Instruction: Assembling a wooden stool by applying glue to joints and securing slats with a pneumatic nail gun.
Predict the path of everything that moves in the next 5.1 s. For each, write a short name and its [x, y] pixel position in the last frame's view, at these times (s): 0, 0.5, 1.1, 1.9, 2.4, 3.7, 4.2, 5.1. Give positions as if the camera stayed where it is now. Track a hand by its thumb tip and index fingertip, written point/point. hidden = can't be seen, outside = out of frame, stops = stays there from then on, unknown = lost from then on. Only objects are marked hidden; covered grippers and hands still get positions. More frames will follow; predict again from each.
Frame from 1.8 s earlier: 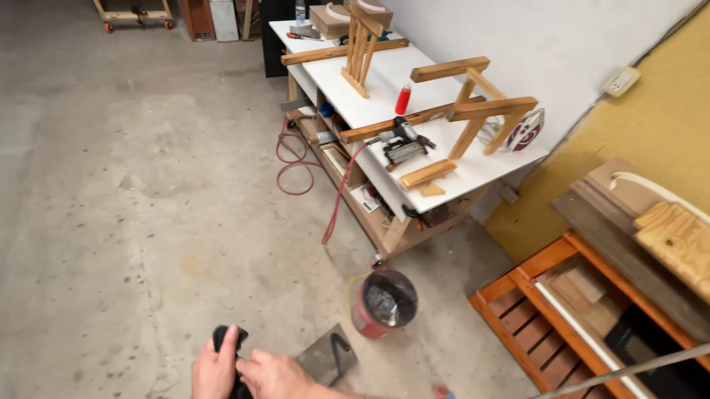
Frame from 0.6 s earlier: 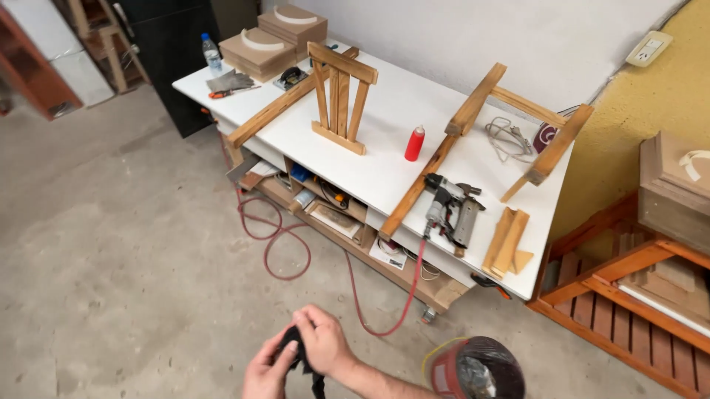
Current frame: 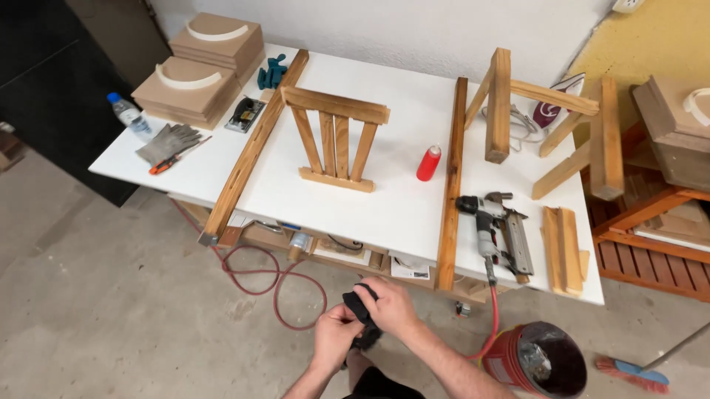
black rag: [362, 316] [401, 226] [408, 223] stops
slatted wooden backrest: [335, 141] [335, 141] [336, 143] [337, 138] [334, 124] [333, 133] [336, 133] [339, 119]
left hand: [361, 324]/[362, 322] [273, 155]/[270, 142] [317, 113]/[342, 87] [314, 93]/[339, 79] [333, 91]/[340, 81] [291, 88]/[290, 98] [287, 85]/[285, 83] [359, 80]/[347, 103]
right hand: [357, 288]/[360, 285] [390, 188]/[394, 185] [349, 125]/[353, 97] [350, 123]/[351, 109] [364, 73]/[367, 89] [378, 108]/[382, 116] [431, 101]/[402, 123] [366, 194]/[370, 197]

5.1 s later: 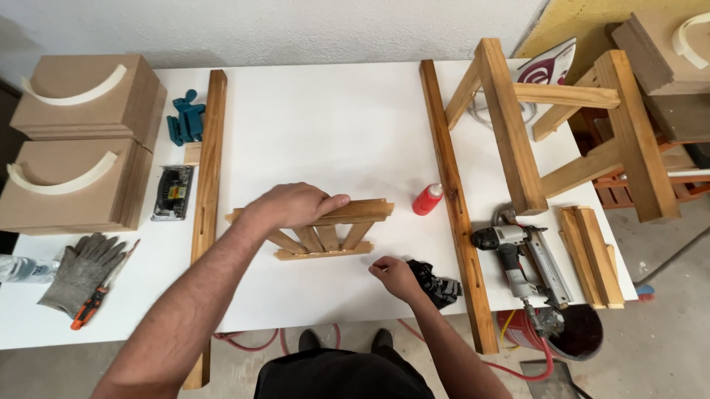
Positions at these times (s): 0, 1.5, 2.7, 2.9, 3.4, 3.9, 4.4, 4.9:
slatted wooden backrest: [322, 231] [318, 195] [314, 227] [315, 229] [316, 234] [317, 236] stops
left hand: [345, 196]/[327, 210] [308, 147]/[321, 125] [277, 240]/[283, 248] [306, 290]/[300, 282] [277, 198]/[268, 180] [290, 191]/[279, 174] stops
right hand: [370, 269]/[373, 266] [356, 260]/[362, 240] [357, 233]/[358, 228] [328, 182]/[323, 175] [348, 199]/[371, 181] [340, 194]/[359, 181] [343, 192]/[360, 180] [346, 191]/[360, 184]

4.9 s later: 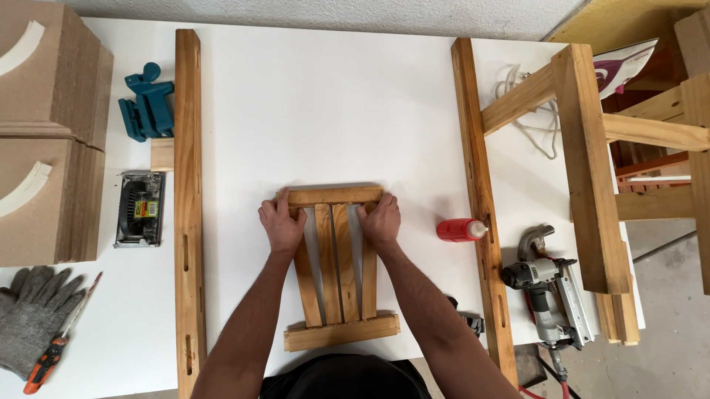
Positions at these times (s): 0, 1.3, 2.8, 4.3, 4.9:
slatted wooden backrest: [336, 266] [337, 266] [333, 255] [300, 198] [296, 199]
long mortised wooden post: [190, 231] [190, 231] [187, 244] [223, 306] [220, 303]
left hand: [298, 210]/[287, 188] [309, 212]/[278, 188] [201, 278]/[163, 267] [237, 374]/[208, 349] [238, 375]/[210, 348]
right hand: [364, 208]/[381, 202] [360, 207]/[386, 203] [376, 269]/[385, 259] [317, 221]/[335, 197] [313, 224]/[336, 197]

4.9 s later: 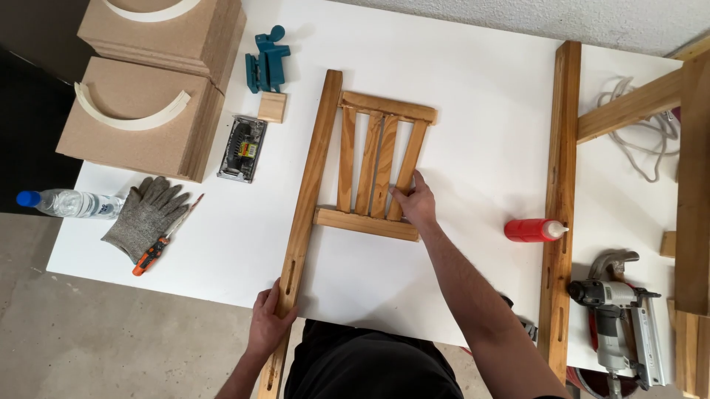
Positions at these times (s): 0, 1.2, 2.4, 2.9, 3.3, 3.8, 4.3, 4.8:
long mortised wooden post: [298, 238] [309, 233] [294, 295] [284, 312] stops
long mortised wooden post: [559, 216] [555, 221] [565, 273] [441, 303] [430, 292] [426, 286] [424, 290] [422, 297]
left hand: [295, 309]/[276, 279] [302, 272]/[282, 251] [281, 384]/[266, 349] [285, 397]/[264, 348] [285, 392]/[265, 345] stops
right hand: [391, 188]/[417, 170] [544, 287]/[564, 285] outside [413, 396]/[427, 398] [404, 380]/[420, 377] [401, 374]/[423, 361] stops

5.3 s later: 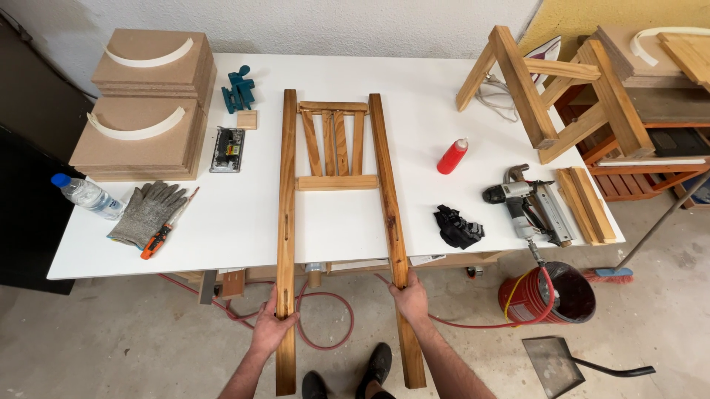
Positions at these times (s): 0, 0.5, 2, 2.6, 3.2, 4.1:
long mortised wooden post: [286, 225] [286, 225] [285, 213] [284, 209] [287, 184] [260, 171]
long mortised wooden post: [392, 223] [393, 224] [478, 171] [463, 171] [462, 164] [462, 164]
left hand: [298, 313]/[273, 283] [298, 313]/[273, 283] [303, 298]/[285, 280] [289, 271]/[268, 250] [295, 200]/[278, 188] [321, 126]/[320, 117]
right hand: [390, 285]/[408, 270] [390, 285]/[407, 272] [494, 204]/[505, 193] [471, 200]/[487, 192] [392, 198]/[398, 186] [353, 208]/[351, 206]

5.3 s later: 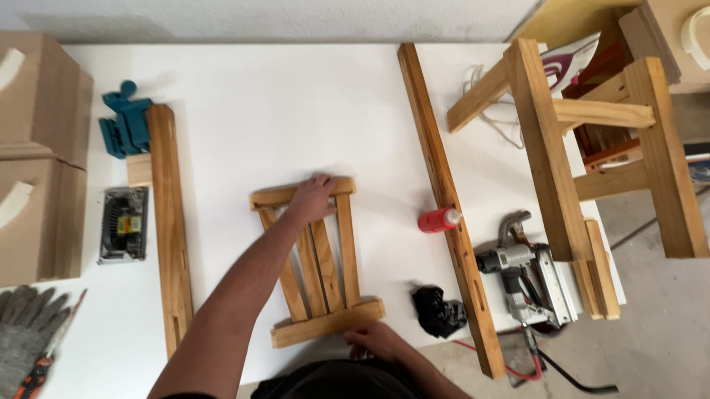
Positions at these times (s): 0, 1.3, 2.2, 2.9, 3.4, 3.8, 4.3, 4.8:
left hand: [336, 210]/[338, 178] [338, 196]/[348, 179] [274, 193]/[262, 186] [283, 230]/[265, 226] [283, 228]/[267, 226] [286, 228]/[272, 224] [276, 224]/[257, 222] [322, 204]/[322, 191]
right hand: [347, 337]/[350, 349] [333, 207]/[354, 200] [337, 206]/[355, 197] [339, 205]/[356, 191] [287, 208]/[273, 192] [286, 211]/[269, 196] [313, 179]/[314, 165] [340, 236]/[356, 230]

